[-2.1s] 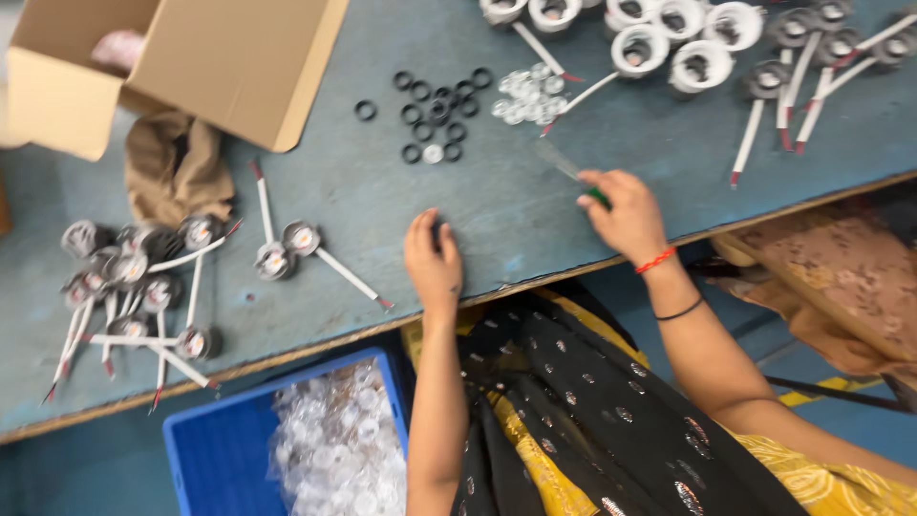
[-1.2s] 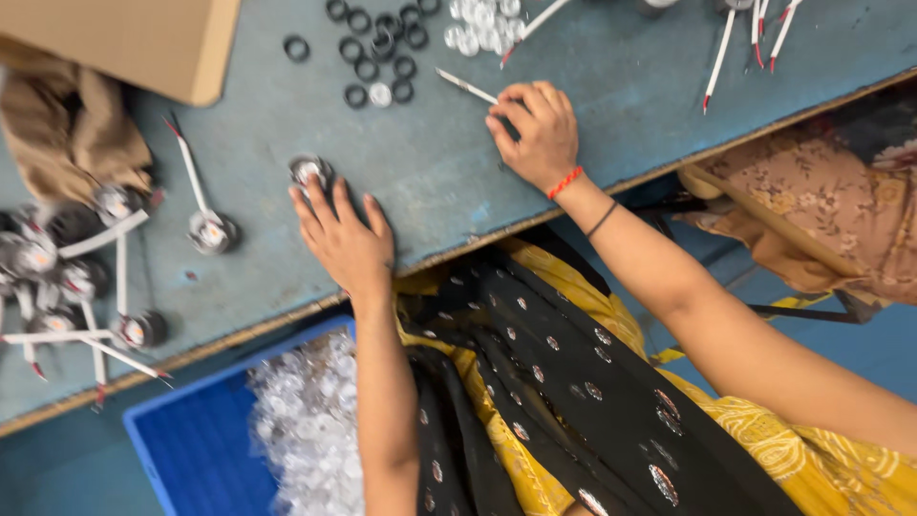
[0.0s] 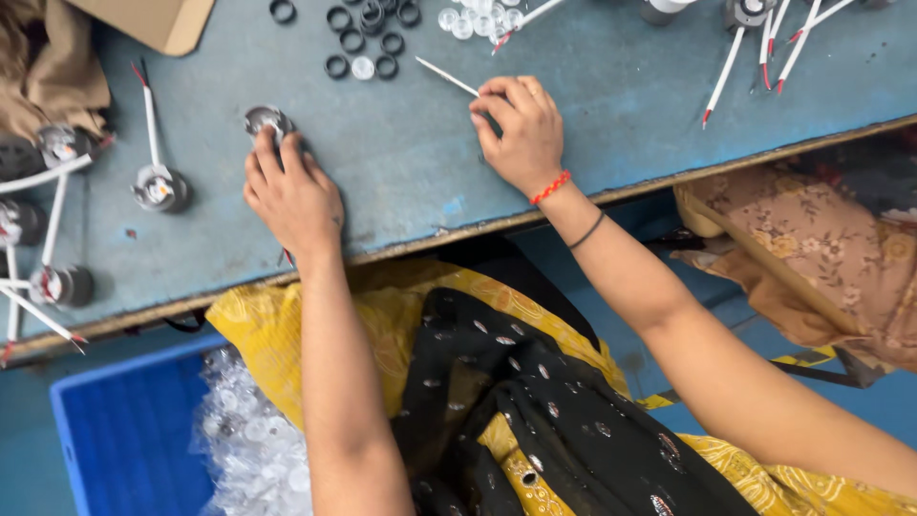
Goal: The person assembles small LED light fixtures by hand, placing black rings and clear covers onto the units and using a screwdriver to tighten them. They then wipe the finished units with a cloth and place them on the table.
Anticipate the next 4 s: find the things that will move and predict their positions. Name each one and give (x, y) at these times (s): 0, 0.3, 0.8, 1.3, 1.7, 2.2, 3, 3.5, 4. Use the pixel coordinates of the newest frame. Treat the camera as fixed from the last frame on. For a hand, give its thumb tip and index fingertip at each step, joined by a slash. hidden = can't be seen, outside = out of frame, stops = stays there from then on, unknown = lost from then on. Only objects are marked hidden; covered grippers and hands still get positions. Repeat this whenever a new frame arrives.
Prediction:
grey LED module with white cable: (266, 125) (268, 118) (342, 140) (350, 126) (349, 115) (358, 111) (378, 112) stops
clear round lens: (362, 67) (362, 67) (362, 67) (371, 80) (398, 87) (396, 77) (378, 108) stops
left hand: (308, 157)/(294, 136) (309, 152)/(295, 131) (360, 154)/(339, 132) (376, 142)/(340, 97) (370, 138)/(340, 83) (380, 131)/(345, 89) (398, 141)/(370, 88) (399, 136)/(374, 93) (397, 140)/(375, 94)
right hand: (477, 117)/(478, 114) (483, 116)/(478, 115) (428, 85)/(423, 72) (365, 91)/(371, 71) (396, 88)/(392, 74) (403, 76)/(401, 73) (384, 106)/(389, 97) (385, 106)/(392, 99) (384, 120)/(377, 105)

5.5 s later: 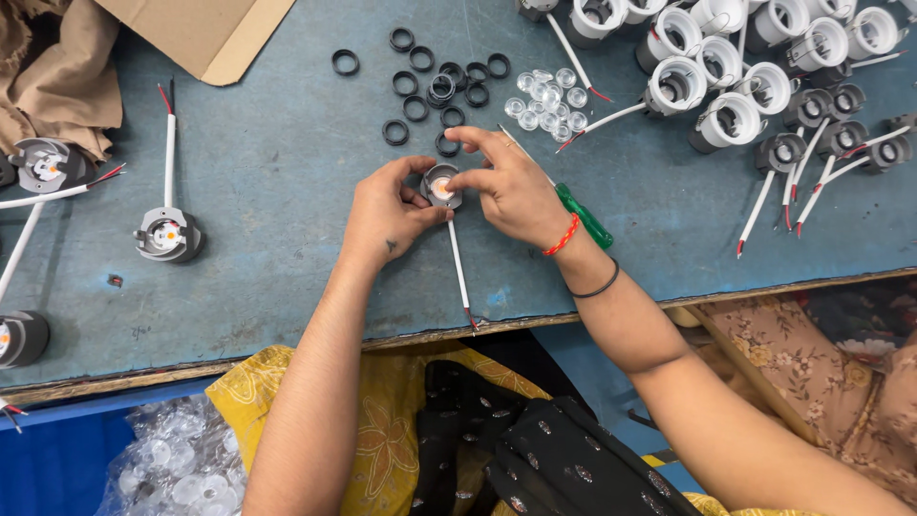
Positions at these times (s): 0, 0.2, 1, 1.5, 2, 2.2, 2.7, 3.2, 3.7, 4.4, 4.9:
black plastic ring: (447, 145) (447, 145) (529, 227) (440, 196) (438, 197) (443, 195) (448, 190) stops
right hand: (480, 185)/(451, 185) (493, 145)/(465, 137) (526, 240)/(525, 212) (459, 210)/(442, 183) (468, 203)/(451, 184) (470, 199)/(453, 180) (465, 204)/(461, 177) (467, 194)/(460, 174) (469, 203)/(451, 184) (465, 201)/(475, 173) (464, 204)/(469, 175)

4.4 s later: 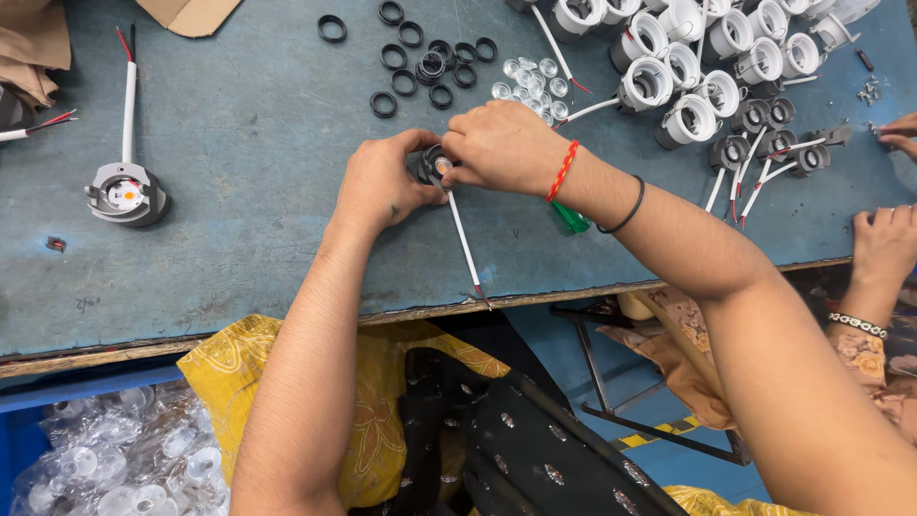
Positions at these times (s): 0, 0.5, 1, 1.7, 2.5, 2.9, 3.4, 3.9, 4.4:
right hand: (452, 181)/(463, 153) (452, 183)/(459, 155) (456, 176)/(453, 168) (461, 181)/(438, 159) (457, 176)/(446, 160) (453, 182)/(457, 172) (455, 174)/(455, 168) (458, 182)/(440, 159) (450, 172)/(443, 150)

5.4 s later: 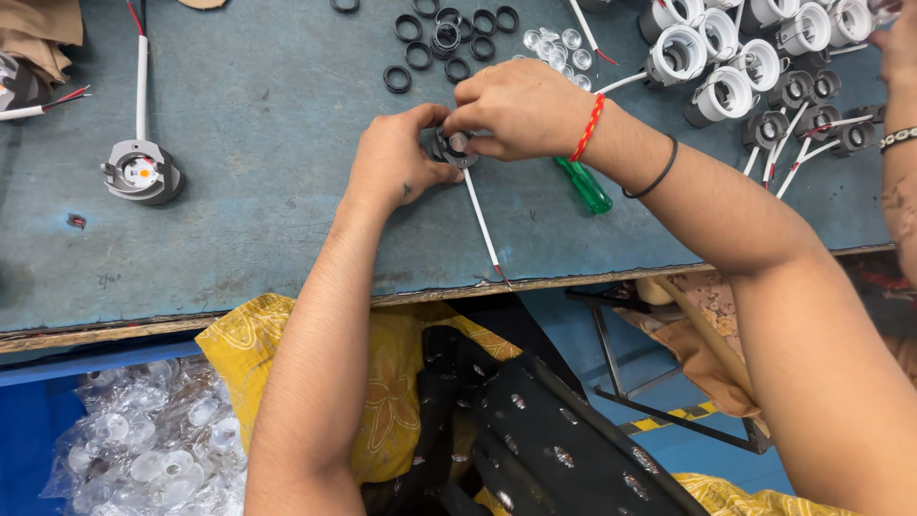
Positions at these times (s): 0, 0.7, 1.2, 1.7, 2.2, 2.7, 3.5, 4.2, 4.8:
black plastic ring: (456, 142) (457, 140) (456, 140) (458, 138) (458, 139) (496, 88) (495, 81) (498, 77) (606, 230)
black plastic ring: (483, 47) (483, 47) (483, 47) (483, 47) (483, 47) (483, 47) (533, 42) (525, 83) (518, 118)
right hand: (467, 149)/(457, 129) (467, 153)/(462, 130) (475, 150)/(471, 130) (490, 132)/(480, 124) (473, 159)/(474, 144) (497, 99)/(501, 93) (527, 66)/(533, 57) (504, 97)/(507, 80) (623, 211)/(628, 206)

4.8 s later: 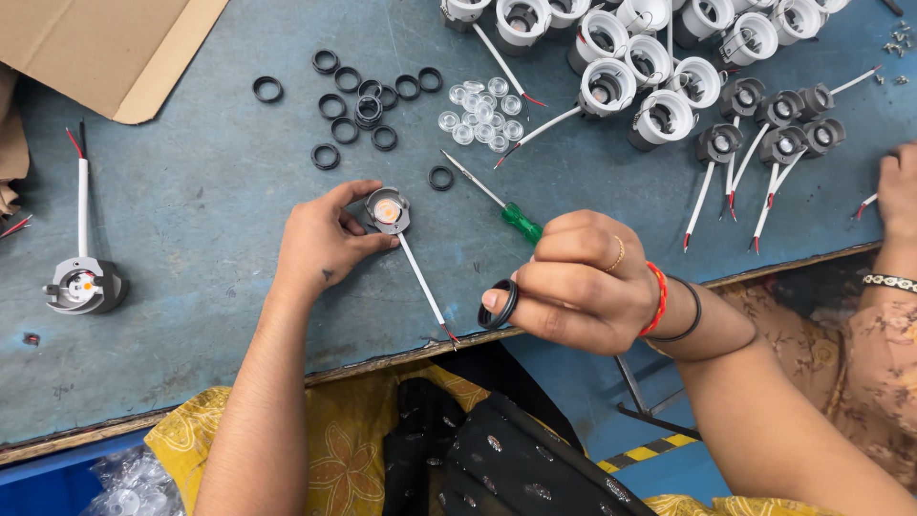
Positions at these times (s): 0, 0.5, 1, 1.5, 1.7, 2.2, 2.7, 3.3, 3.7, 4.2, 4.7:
black plastic ring: (499, 304) (521, 284) (516, 282) (424, 121) (393, 122) stops
black plastic ring: (441, 178) (441, 178) (441, 178) (441, 178) (441, 178) (438, 181) (381, 214) stops
right hand: (501, 290)/(494, 291) (509, 312)/(511, 292) (565, 269)/(531, 289) (418, 119)/(427, 127) (417, 141)/(423, 130) (449, 191)/(436, 168) (397, 226)/(383, 199) (400, 220)/(377, 208) (403, 220)/(385, 200) (402, 225)/(397, 197) (401, 220)/(385, 200)

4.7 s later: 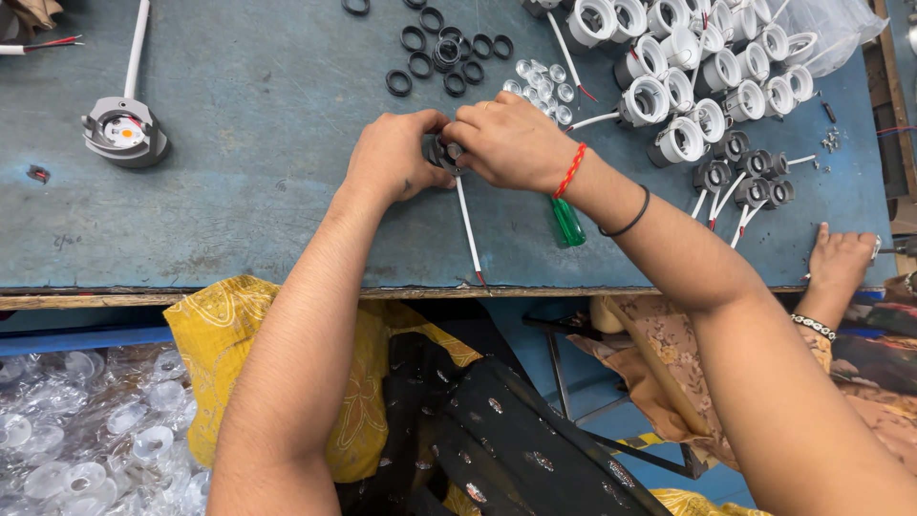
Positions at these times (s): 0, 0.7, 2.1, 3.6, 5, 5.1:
clear round lens: (454, 149) hidden (448, 138) stops
black plastic ring: (451, 149) (445, 138) stops
left hand: (448, 188)/(442, 134) (447, 174)/(442, 117) (446, 176)/(438, 118) (444, 171)/(438, 116) stops
right hand: (463, 162)/(454, 139) (456, 146)/(460, 141) (455, 152)/(450, 123) (461, 147)/(447, 124) (442, 146)/(457, 129) (453, 146)/(444, 126)

